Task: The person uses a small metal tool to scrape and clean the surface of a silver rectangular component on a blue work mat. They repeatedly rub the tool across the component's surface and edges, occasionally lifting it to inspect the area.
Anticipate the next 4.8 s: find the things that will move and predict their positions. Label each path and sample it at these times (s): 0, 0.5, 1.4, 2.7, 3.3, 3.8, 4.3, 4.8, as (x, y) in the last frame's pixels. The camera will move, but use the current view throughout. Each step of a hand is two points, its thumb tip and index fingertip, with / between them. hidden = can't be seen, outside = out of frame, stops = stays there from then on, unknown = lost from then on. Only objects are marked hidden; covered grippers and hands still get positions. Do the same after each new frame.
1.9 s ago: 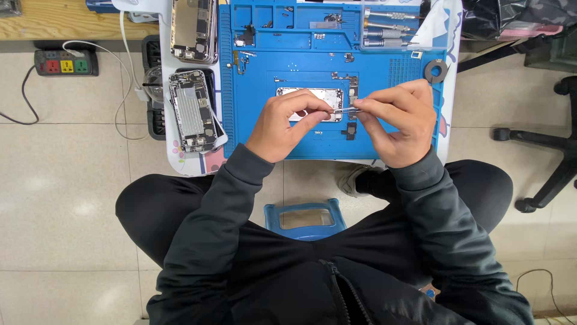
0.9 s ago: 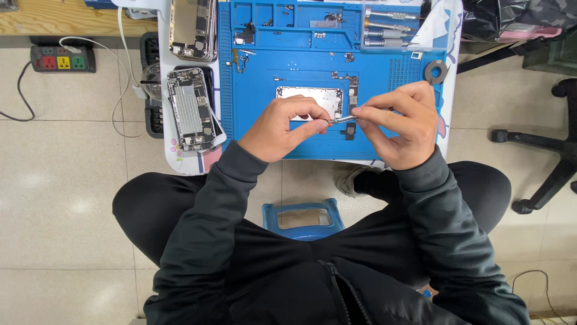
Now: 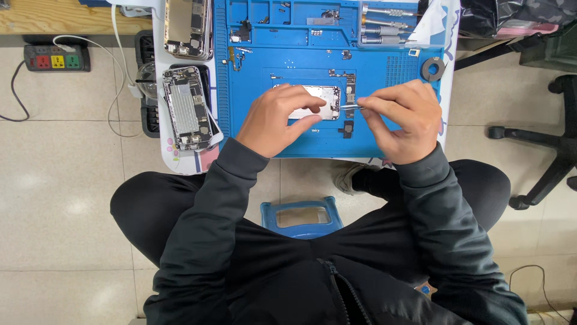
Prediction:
left hand: (320, 115)/(324, 110) (323, 124)/(325, 118) (320, 119)/(329, 112) (314, 125)/(329, 115) (316, 122)/(329, 114) (314, 123)/(330, 112) (316, 123)/(331, 112) (320, 119)/(330, 113)
right hand: (364, 103)/(358, 104) (361, 112)/(358, 108) (356, 117)/(354, 112) (363, 110)/(361, 106) (359, 114)/(357, 110) stops

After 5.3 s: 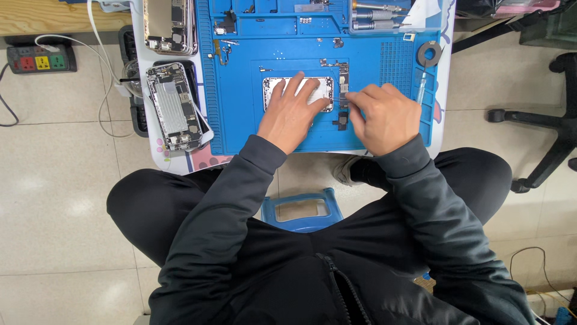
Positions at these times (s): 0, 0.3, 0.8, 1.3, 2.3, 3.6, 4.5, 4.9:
metal tweezers: (345, 102) (344, 103) (344, 102) (345, 99) (373, 75) (368, 77) stops
light blue precision screwdriver: (421, 89) (421, 89) (421, 89) (421, 89) hidden (424, 84) (412, 79) (362, 91)
left hand: (308, 116)/(323, 104) (308, 117)/(323, 104) (309, 116)/(322, 104) (308, 119)/(323, 104) (312, 113)/(325, 104) (266, 109)/(268, 115) (255, 126)/(264, 141) (283, 123)/(282, 127)
right hand: (352, 102)/(350, 98) (352, 102)/(350, 99) (353, 103)/(349, 99) (354, 100)/(350, 97) (377, 83)/(380, 79) (426, 89)/(431, 85) (405, 69)/(389, 68) (380, 82)/(356, 82)

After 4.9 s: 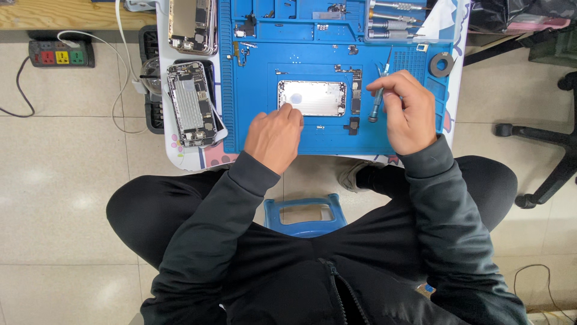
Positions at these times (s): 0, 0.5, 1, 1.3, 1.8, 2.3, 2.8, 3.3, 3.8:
light blue precision screwdriver: (379, 96) (401, 97) (437, 94) (429, 105) (419, 101) (406, 110) (424, 62) (410, 64) (406, 71)
left hand: (296, 124)/(295, 129) (330, 95)/(340, 100) (330, 95)/(343, 100) (328, 91)/(336, 103) (326, 93)/(331, 111) (307, 113)/(314, 115) (337, 82)/(339, 74) (334, 81)/(337, 76) (338, 83)/(342, 77)
right hand: (395, 89)/(372, 88) (390, 85)/(390, 78) (436, 90)/(416, 90) (426, 101)/(410, 103) (413, 97)/(394, 100) (381, 104)/(381, 102) (391, 52)/(390, 58) (386, 54)/(384, 67) (385, 65)/(381, 77)

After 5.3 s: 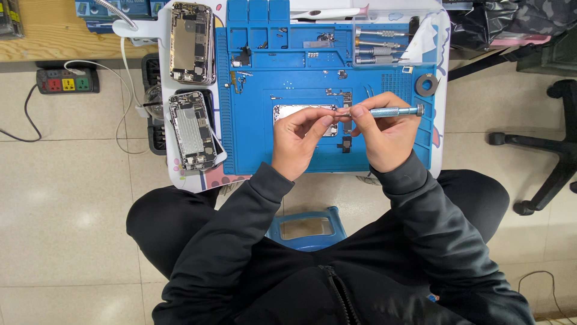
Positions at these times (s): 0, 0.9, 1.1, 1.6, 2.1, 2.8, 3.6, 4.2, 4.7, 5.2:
light blue precision screwdriver: (383, 112) (383, 112) (383, 111) (384, 110) (378, 118) (360, 125) (354, 124) (353, 124) (351, 124) (348, 125)
left hand: (333, 118)/(338, 111) (330, 118)/(335, 113) (333, 118)/(337, 112) (332, 121)/(336, 110) (320, 144)/(321, 131) (325, 140)/(327, 129) (322, 146)/(323, 129) stops
right hand: (350, 105)/(353, 110) (353, 105)/(355, 110) (350, 104)/(352, 109) (352, 103)/(354, 109) (358, 111)/(359, 114) (346, 122)/(349, 123) (339, 121)/(344, 122) (338, 122)/(342, 123) stops

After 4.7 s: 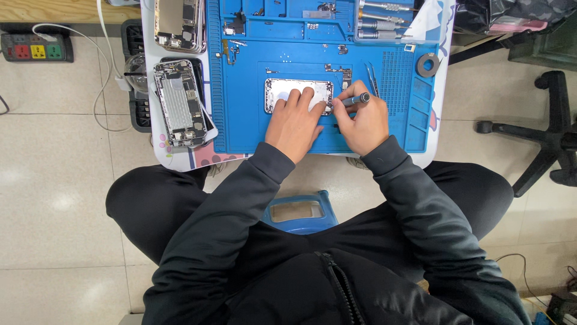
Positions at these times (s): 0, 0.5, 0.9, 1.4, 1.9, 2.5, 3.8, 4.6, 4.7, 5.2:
light blue precision screwdriver: (352, 101) (348, 102) (347, 104) (343, 106) (337, 102) hidden hidden hidden hidden hidden
right hand: (336, 100)/(342, 100) (334, 101)/(340, 102) (335, 101)/(338, 101) (334, 106)/(339, 93) (334, 99)/(332, 93) (331, 100)/(332, 101) (336, 100)/(340, 102) (333, 97)/(335, 99) stops

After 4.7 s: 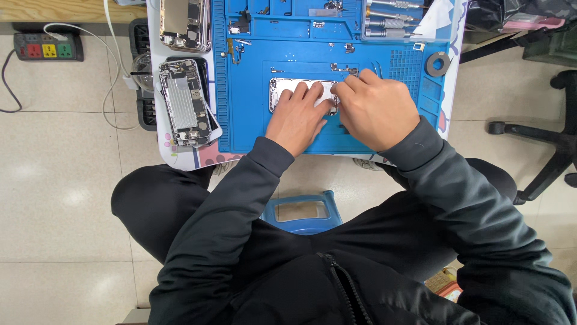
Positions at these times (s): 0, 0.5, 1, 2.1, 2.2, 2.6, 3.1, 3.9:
right hand: (341, 100)/(343, 96) (339, 98)/(339, 98) (343, 98)/(343, 100) (338, 100)/(344, 105) stops

